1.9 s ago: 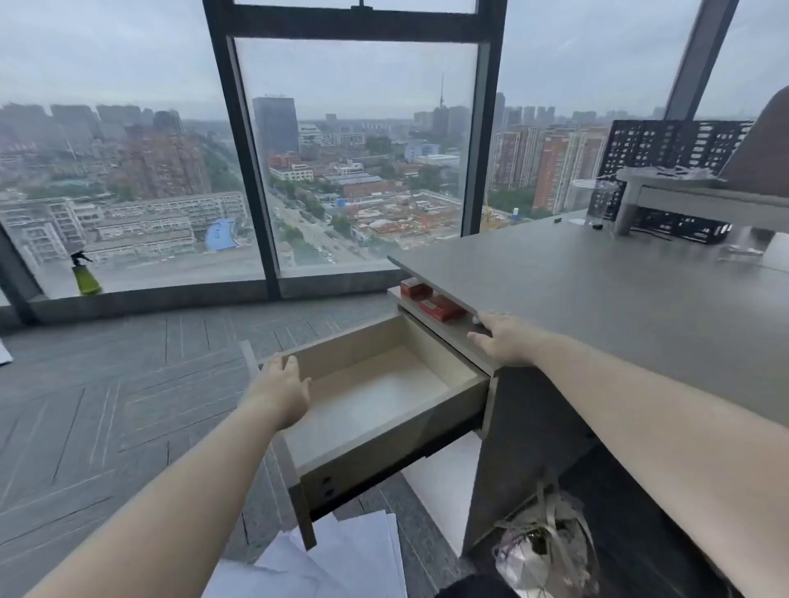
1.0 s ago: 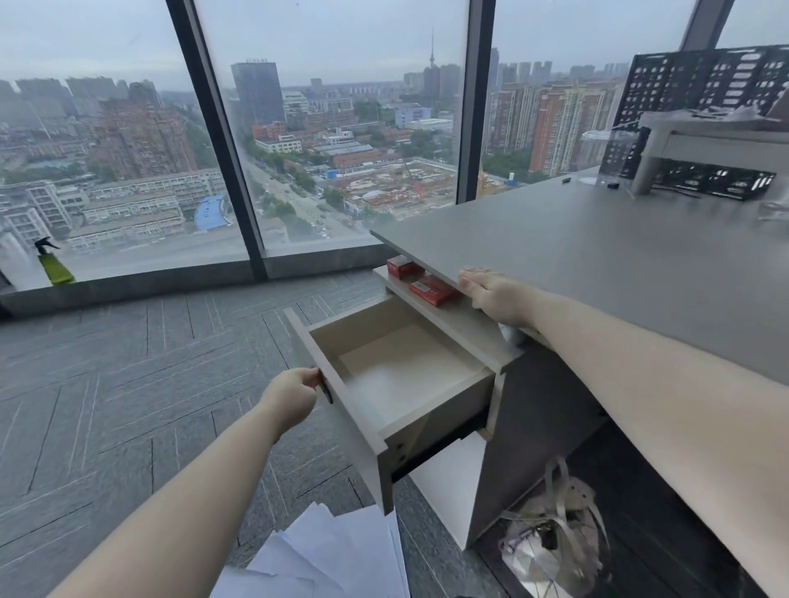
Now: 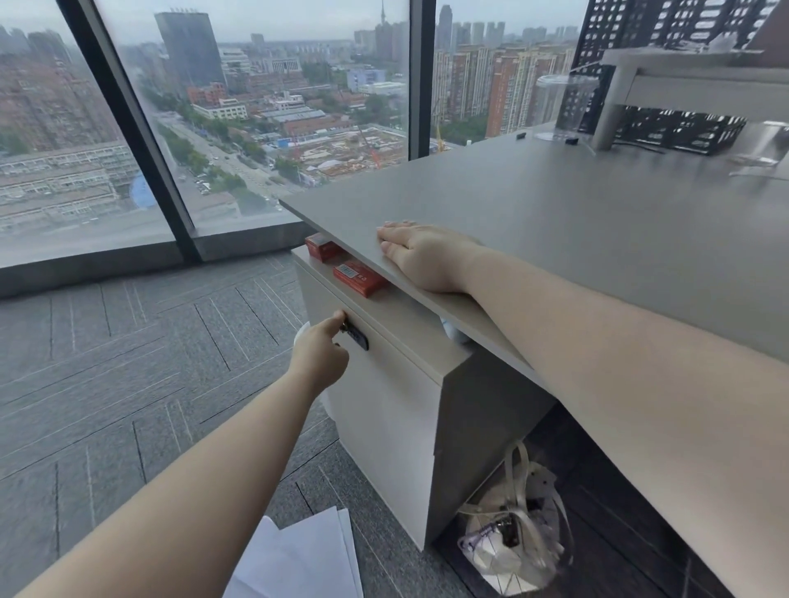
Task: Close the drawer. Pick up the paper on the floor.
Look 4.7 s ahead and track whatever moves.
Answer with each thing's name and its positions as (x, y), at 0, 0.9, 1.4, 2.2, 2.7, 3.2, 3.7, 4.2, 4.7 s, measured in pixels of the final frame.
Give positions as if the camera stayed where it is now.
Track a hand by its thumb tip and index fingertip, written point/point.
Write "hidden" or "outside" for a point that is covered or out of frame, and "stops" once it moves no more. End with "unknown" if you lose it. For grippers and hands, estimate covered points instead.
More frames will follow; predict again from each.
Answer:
stack of white paper sheets: (302, 561) (302, 561) (302, 561) (302, 561) (302, 561) outside outside outside outside
left hand: (325, 350)/(336, 311) (334, 322)/(333, 333) (336, 320)/(334, 331) (206, 535)/(188, 523) outside outside outside outside outside
right hand: (385, 240)/(377, 227) (384, 240)/(375, 231) (385, 240)/(374, 231) (267, 476)/(266, 459) (319, 568)/(331, 549) (338, 590)/(361, 564) (344, 591)/(355, 578) (348, 587)/(339, 587) (329, 564)/(332, 574)

